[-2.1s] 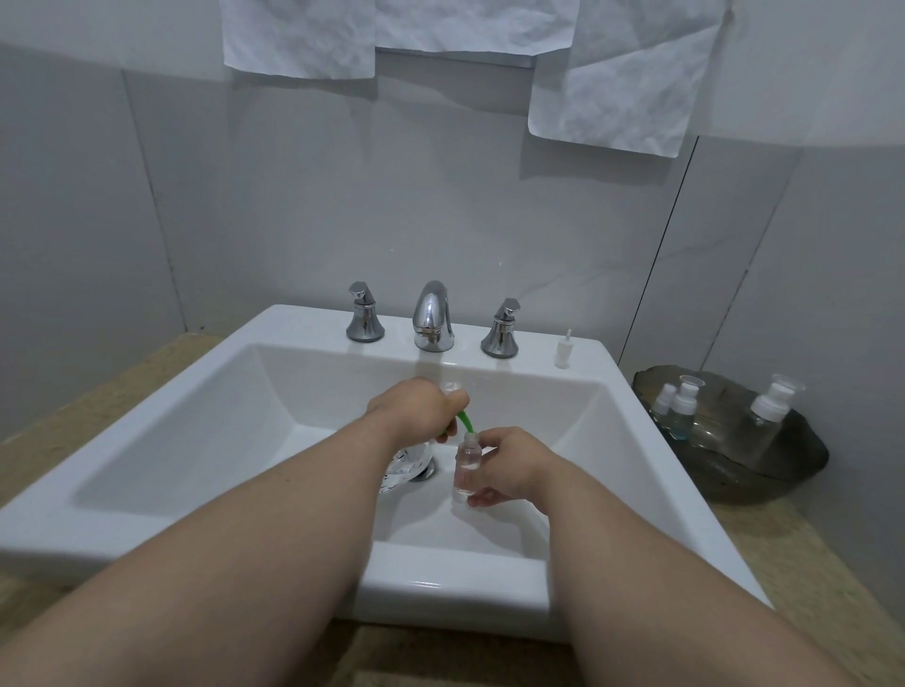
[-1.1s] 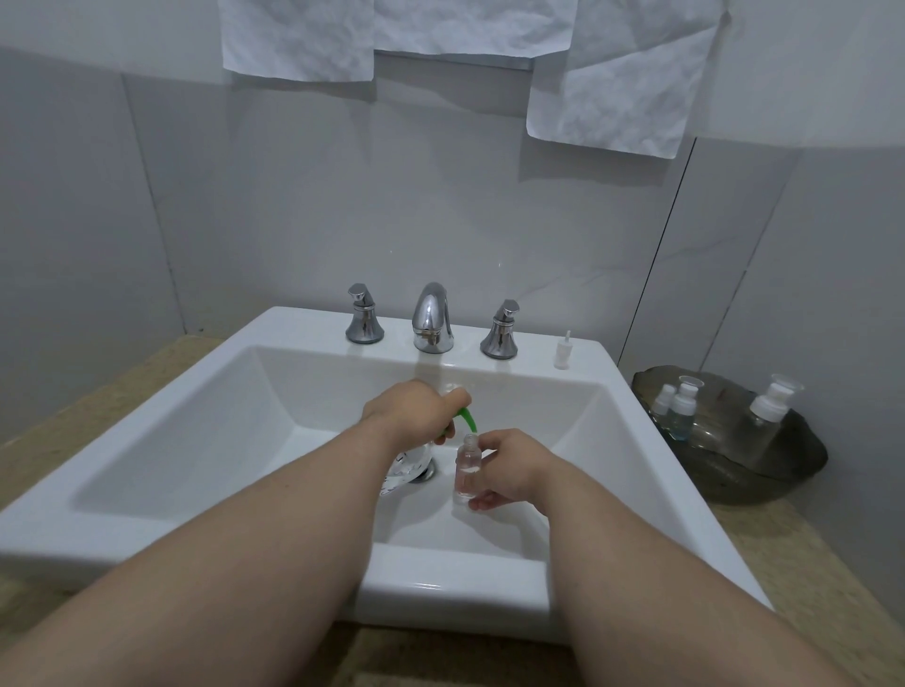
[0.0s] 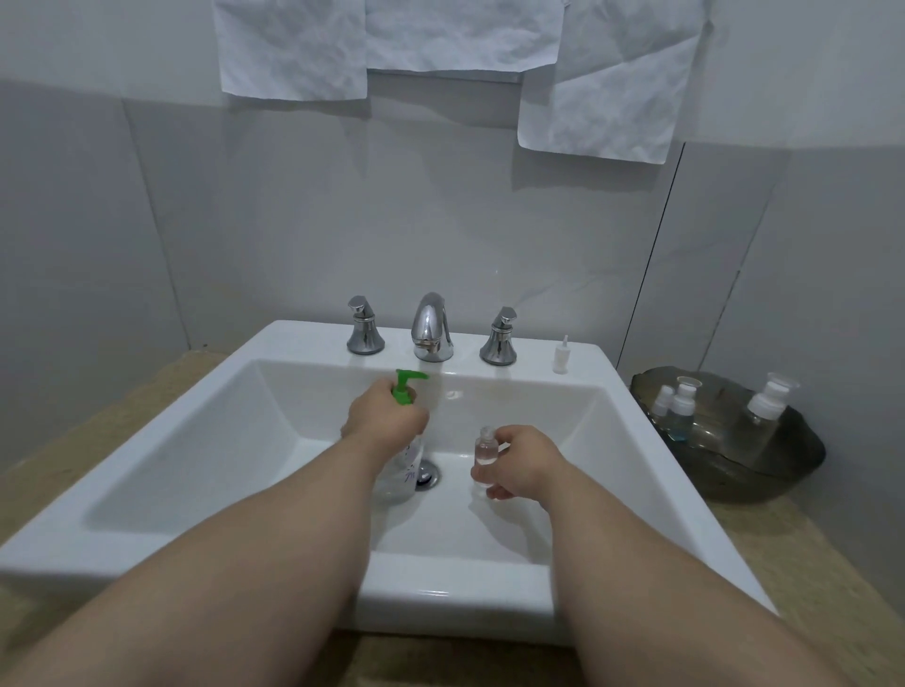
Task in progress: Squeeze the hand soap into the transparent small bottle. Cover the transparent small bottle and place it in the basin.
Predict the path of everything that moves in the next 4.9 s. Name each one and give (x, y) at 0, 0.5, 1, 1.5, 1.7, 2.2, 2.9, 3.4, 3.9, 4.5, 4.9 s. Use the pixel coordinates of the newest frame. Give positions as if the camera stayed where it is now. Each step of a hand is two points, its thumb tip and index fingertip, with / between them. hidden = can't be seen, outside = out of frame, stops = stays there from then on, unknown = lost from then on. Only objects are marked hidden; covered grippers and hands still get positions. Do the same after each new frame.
clear soap bottle with green pump: (402, 456) (388, 451) (373, 415) stops
small transparent bottle: (485, 460) (497, 451) (517, 439) (519, 445) (517, 445) (512, 446) (498, 448) (491, 450) stops
small white spray cap: (561, 357) (561, 357) (561, 357) (564, 347) (547, 359) (499, 393) (492, 417) (485, 419) (484, 413) (489, 419) (481, 411)
left hand: (419, 420)/(416, 406) (399, 382)/(365, 354) (546, 337)/(563, 328) (565, 364)/(571, 358) (560, 355)/(569, 359) (488, 387)/(501, 381) (496, 410)/(493, 412) (498, 417)/(476, 422) (490, 427)/(497, 413) (480, 421)/(501, 399) (495, 416)/(489, 405)
right hand: (476, 475)/(479, 456) (494, 465)/(495, 452) (512, 446)/(514, 439) (520, 452)/(523, 448) (519, 445)/(521, 449) (508, 457)/(510, 454) (489, 460)/(492, 442) (484, 463)/(485, 449) stops

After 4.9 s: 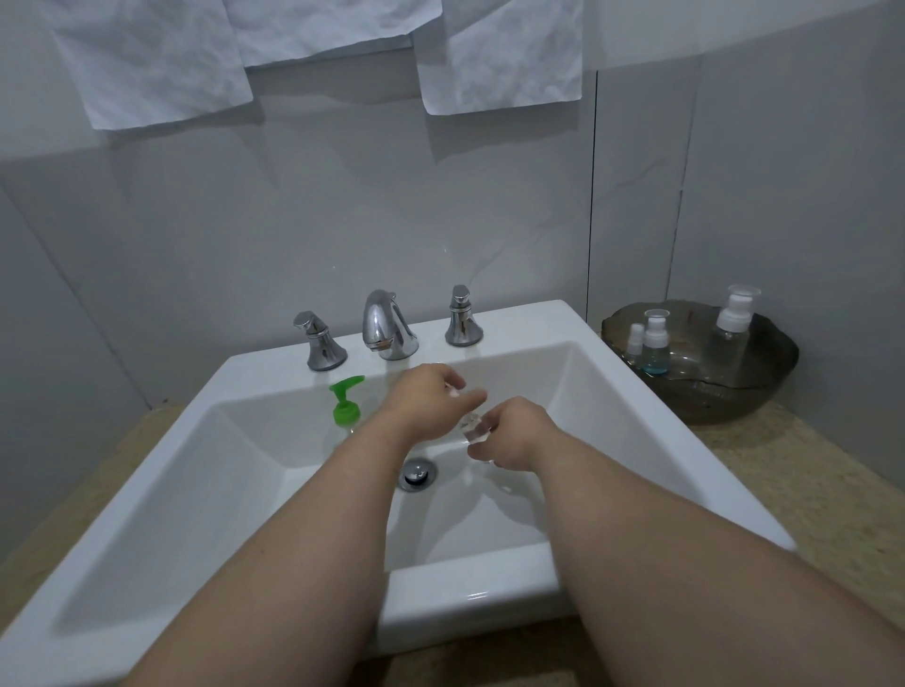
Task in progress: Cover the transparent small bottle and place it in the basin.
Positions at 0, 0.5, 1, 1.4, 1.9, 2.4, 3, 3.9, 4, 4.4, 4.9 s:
small transparent bottle: (475, 429) (476, 430) (468, 442) (474, 437) (475, 432) (529, 363) hidden hidden hidden (666, 365) (666, 365)
small white spray cap: (458, 397) (464, 403) (452, 431) (459, 427) (462, 407) (538, 337) (694, 324) (680, 339) (678, 340) (670, 349) (670, 349)
left hand: (473, 398)/(465, 389) (451, 419)/(479, 393) (455, 416)/(450, 416) (460, 405)/(447, 419) (480, 379)/(464, 389) (466, 412)/(450, 426) (516, 414)/(508, 421) (504, 433)/(491, 439) (492, 449)/(474, 454) (363, 398)/(356, 389) (320, 365)/(310, 363)
right hand: (469, 450)/(474, 439) (474, 448)/(478, 437) (461, 454)/(465, 452) (468, 452)/(473, 437) (471, 457)/(474, 426) (527, 375)/(538, 350) (687, 352)/(696, 339) (653, 308)/(682, 306) (606, 288)/(629, 278) (517, 373)/(511, 359) (473, 403)/(455, 407)

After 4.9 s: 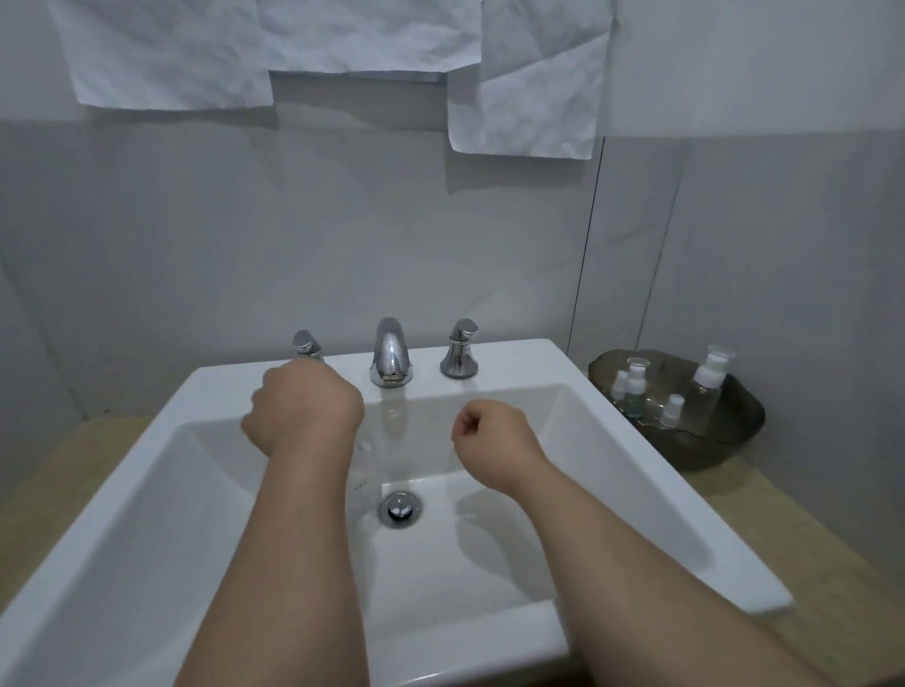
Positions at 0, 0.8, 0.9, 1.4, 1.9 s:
clear soap bottle with green pump: (358, 475) (385, 358) (413, 354) (541, 331) (531, 315)
left hand: (322, 391)/(309, 387) (367, 233)/(365, 253) (372, 220)/(373, 241) (434, 292)/(442, 319) (478, 330)/(478, 376)
right hand: (476, 439)/(459, 443) (383, 418)/(412, 348) (382, 420)/(424, 335) (495, 359)/(567, 330) (497, 336)/(557, 326)

